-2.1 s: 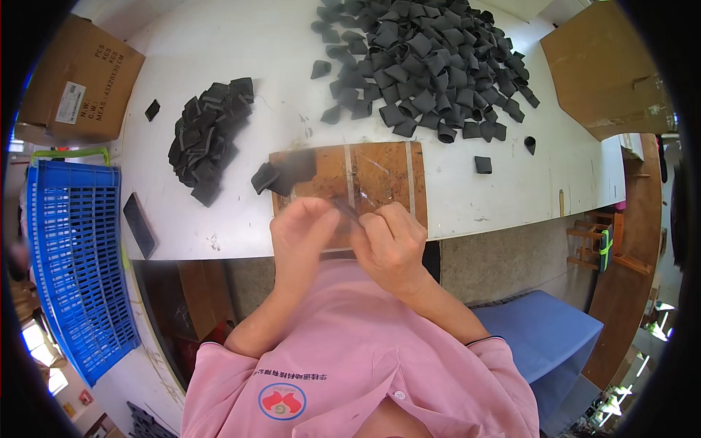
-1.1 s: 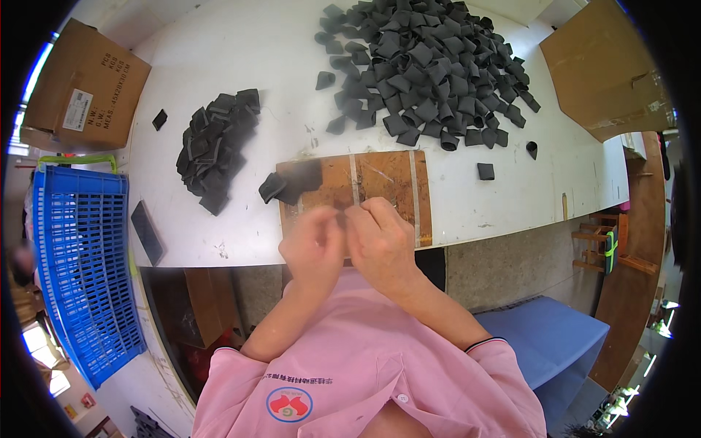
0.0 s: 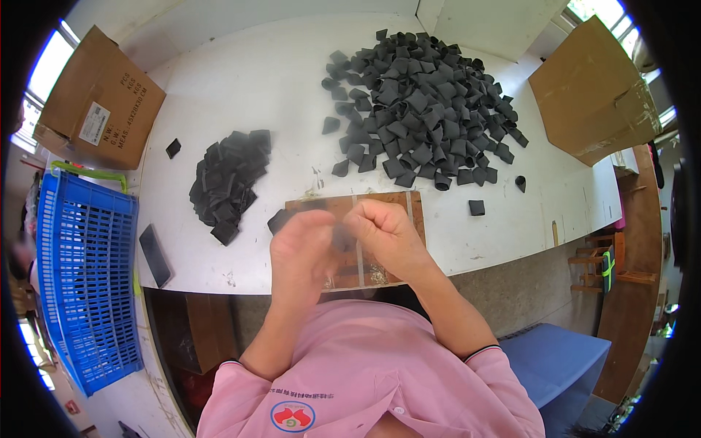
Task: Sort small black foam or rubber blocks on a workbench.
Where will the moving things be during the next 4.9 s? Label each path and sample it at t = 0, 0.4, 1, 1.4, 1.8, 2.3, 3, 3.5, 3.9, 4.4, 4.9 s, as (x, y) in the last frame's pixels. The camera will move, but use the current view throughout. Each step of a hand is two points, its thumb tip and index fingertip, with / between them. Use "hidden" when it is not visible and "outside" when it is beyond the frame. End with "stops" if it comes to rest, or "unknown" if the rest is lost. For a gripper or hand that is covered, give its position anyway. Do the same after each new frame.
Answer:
black fabric sleeve piece: (343, 237) (342, 239) (346, 236) (341, 234) (332, 237) (334, 232) (381, 219) (374, 252) (360, 247) hidden hidden
black fabric sleeve piece: (314, 205) (314, 205) (314, 205) (314, 205) (314, 205) (314, 205) (314, 205) (314, 205) (314, 205) (313, 208) (330, 247)
left hand: (325, 230)/(328, 215) (323, 230)/(315, 200) (338, 238)/(332, 230) (322, 233)/(322, 225) (308, 238)/(311, 234) (331, 234)/(330, 224) (338, 262)/(331, 235) (353, 259)/(349, 255) (347, 264)/(346, 264) (325, 216)/(314, 212) (316, 242)/(320, 238)
right hand: (345, 218)/(350, 237) (358, 235)/(372, 209) (352, 243)/(351, 226) (347, 244)/(353, 218) (356, 248)/(358, 230) (348, 246)/(351, 233) (383, 237)/(386, 260) (378, 271)/(385, 263) (383, 258)/(380, 254) (388, 231)/(387, 225) (333, 268)/(336, 274)

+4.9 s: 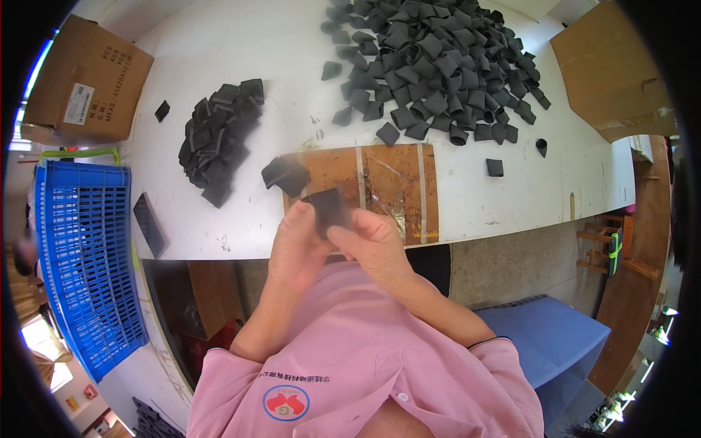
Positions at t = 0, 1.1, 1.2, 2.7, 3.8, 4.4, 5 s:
black fabric sleeve piece: (328, 210) (353, 223) (356, 223) (294, 194) (320, 200) stops
left hand: (312, 204)/(318, 198) (339, 216)/(335, 203) (341, 220)/(338, 205) (257, 188)/(268, 185) (284, 196)/(291, 202) (297, 192)/(295, 198) (311, 209)/(302, 193)
right hand: (332, 234)/(335, 240) (363, 215)/(363, 209) (365, 215)/(363, 211) (346, 206)/(353, 181) (355, 206)/(352, 178) (346, 231)/(354, 178) (348, 205)/(343, 188)

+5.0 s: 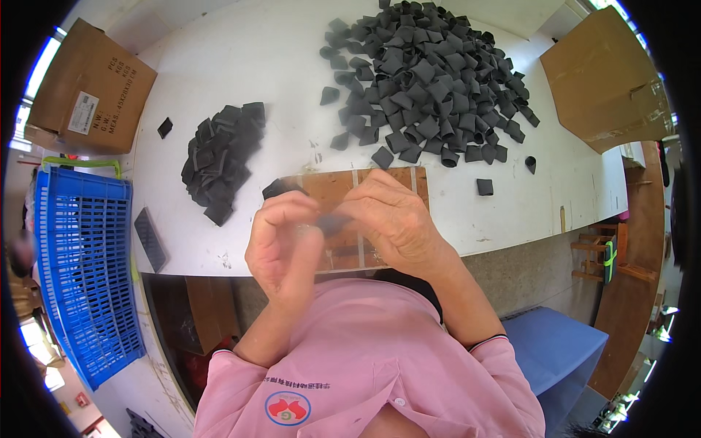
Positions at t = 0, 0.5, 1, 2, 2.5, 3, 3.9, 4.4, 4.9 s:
black fabric sleeve piece: (330, 223) (325, 221) (343, 218) hidden hidden hidden hidden hidden hidden
black fabric sleeve piece: (294, 188) (294, 188) (312, 205) (335, 226) (357, 249) (358, 242) (346, 246) (343, 224) (324, 216)
left hand: (317, 228)/(309, 213) (317, 233)/(316, 224) (343, 223)/(340, 205) (323, 242)/(325, 235) (342, 247)/(344, 246) (351, 247)/(345, 246) (328, 236)/(327, 230) (325, 219)/(329, 200) (303, 212)/(307, 209)
right hand: (350, 225)/(345, 209) (346, 225)/(349, 211) (352, 227)/(357, 216) (347, 243)/(347, 251) (369, 253)/(369, 236) (355, 262)/(362, 237) (361, 232)/(362, 251) (353, 205)/(353, 216) (335, 233)/(352, 207)

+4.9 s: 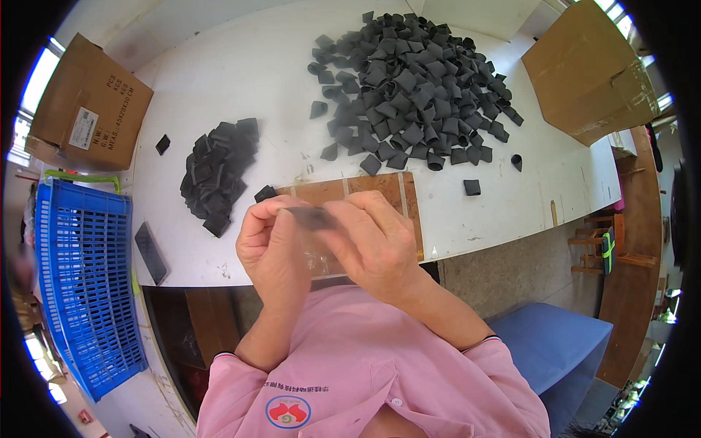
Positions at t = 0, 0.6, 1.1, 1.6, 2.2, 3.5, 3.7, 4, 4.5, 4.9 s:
black fabric sleeve piece: (311, 218) (314, 221) (432, 74) hidden hidden hidden hidden hidden hidden hidden
black fabric sleeve piece: (265, 195) (265, 195) (266, 197) (304, 233) (355, 242) (342, 224) (343, 230) (345, 253) (339, 236) (324, 216)
left hand: (292, 216)/(295, 213) (307, 221)/(304, 209) (273, 207)/(259, 200) (293, 223)/(293, 222) (339, 248)/(339, 243) (329, 236)/(330, 232) (329, 234)/(325, 224) (313, 233)/(317, 230) (333, 241)/(331, 234) (294, 216)/(305, 193)
right hand: (323, 234)/(336, 209) (338, 226)/(343, 214) (413, 134)/(392, 147) (341, 254)/(343, 248) (360, 232)/(356, 241) (349, 235)/(349, 228) (355, 228)/(353, 222) (362, 234)/(358, 246) (360, 215)/(360, 238) (340, 197)/(343, 218)

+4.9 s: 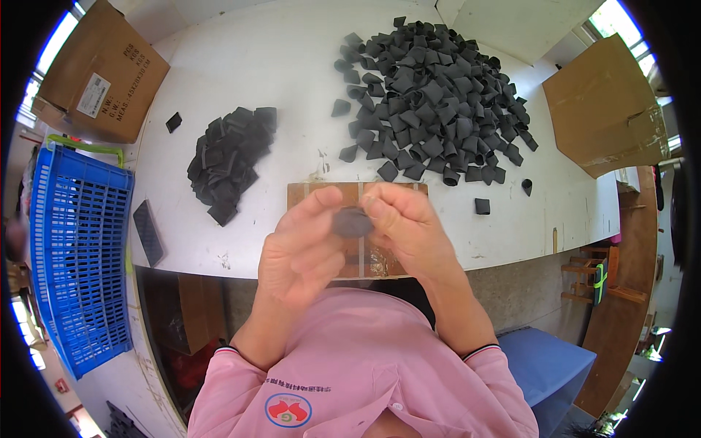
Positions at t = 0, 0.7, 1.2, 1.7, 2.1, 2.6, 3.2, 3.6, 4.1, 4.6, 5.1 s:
black fabric sleeve piece: (353, 222) (346, 231) (347, 228) (366, 232) (339, 226) (337, 219) (348, 221) (354, 226) (415, 153) hidden hidden
bunch of black fabric pieces: hidden hidden hidden hidden hidden hidden hidden hidden (236, 129) (246, 122) (306, 174)
left hand: (317, 218)/(332, 196) (325, 216)/(333, 201) (328, 217)/(336, 194) (350, 234)/(357, 217) (318, 227)/(321, 221) (318, 223)/(324, 214) (330, 228)/(331, 218) (346, 227)/(344, 216) (310, 184)/(306, 175) (260, 135)/(257, 133) (302, 211)/(312, 194)
right hand: (368, 204)/(367, 226) (354, 226)/(359, 232) (355, 218)/(358, 224) (345, 247)/(366, 214) (355, 237)/(365, 222) (353, 234)/(364, 222) (354, 229)/(364, 205) (355, 236)/(362, 221) (410, 158)/(402, 156) (381, 214)/(388, 202) (380, 217)/(383, 212)

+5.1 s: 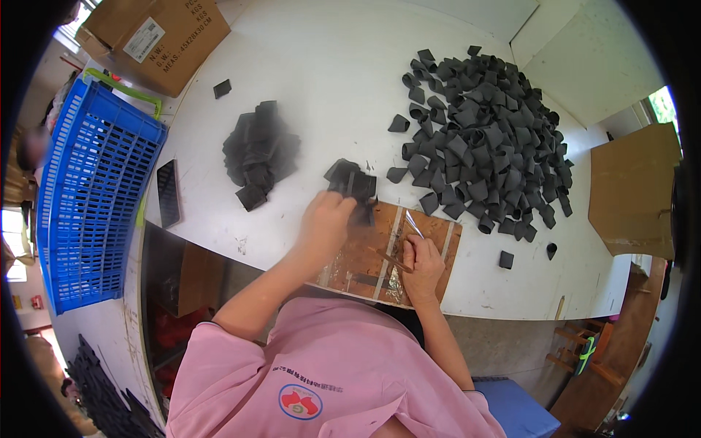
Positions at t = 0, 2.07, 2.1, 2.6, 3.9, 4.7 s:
bunch of black fabric pieces: (352, 186) (350, 214) stops
black fabric sleeve piece: hidden (337, 255) (338, 259) (366, 273) (383, 281) (385, 279)
left hand: (335, 218)/(349, 204) (327, 266)/(330, 259) (326, 270)/(326, 259) (347, 272)/(350, 264) (377, 286)/(374, 285) (365, 268)/(377, 252)
right hand: (409, 244)/(413, 240) (358, 252)/(341, 259) (359, 253)/(347, 257) (358, 280)/(359, 280) (380, 289)/(390, 281) (406, 269)/(402, 287)

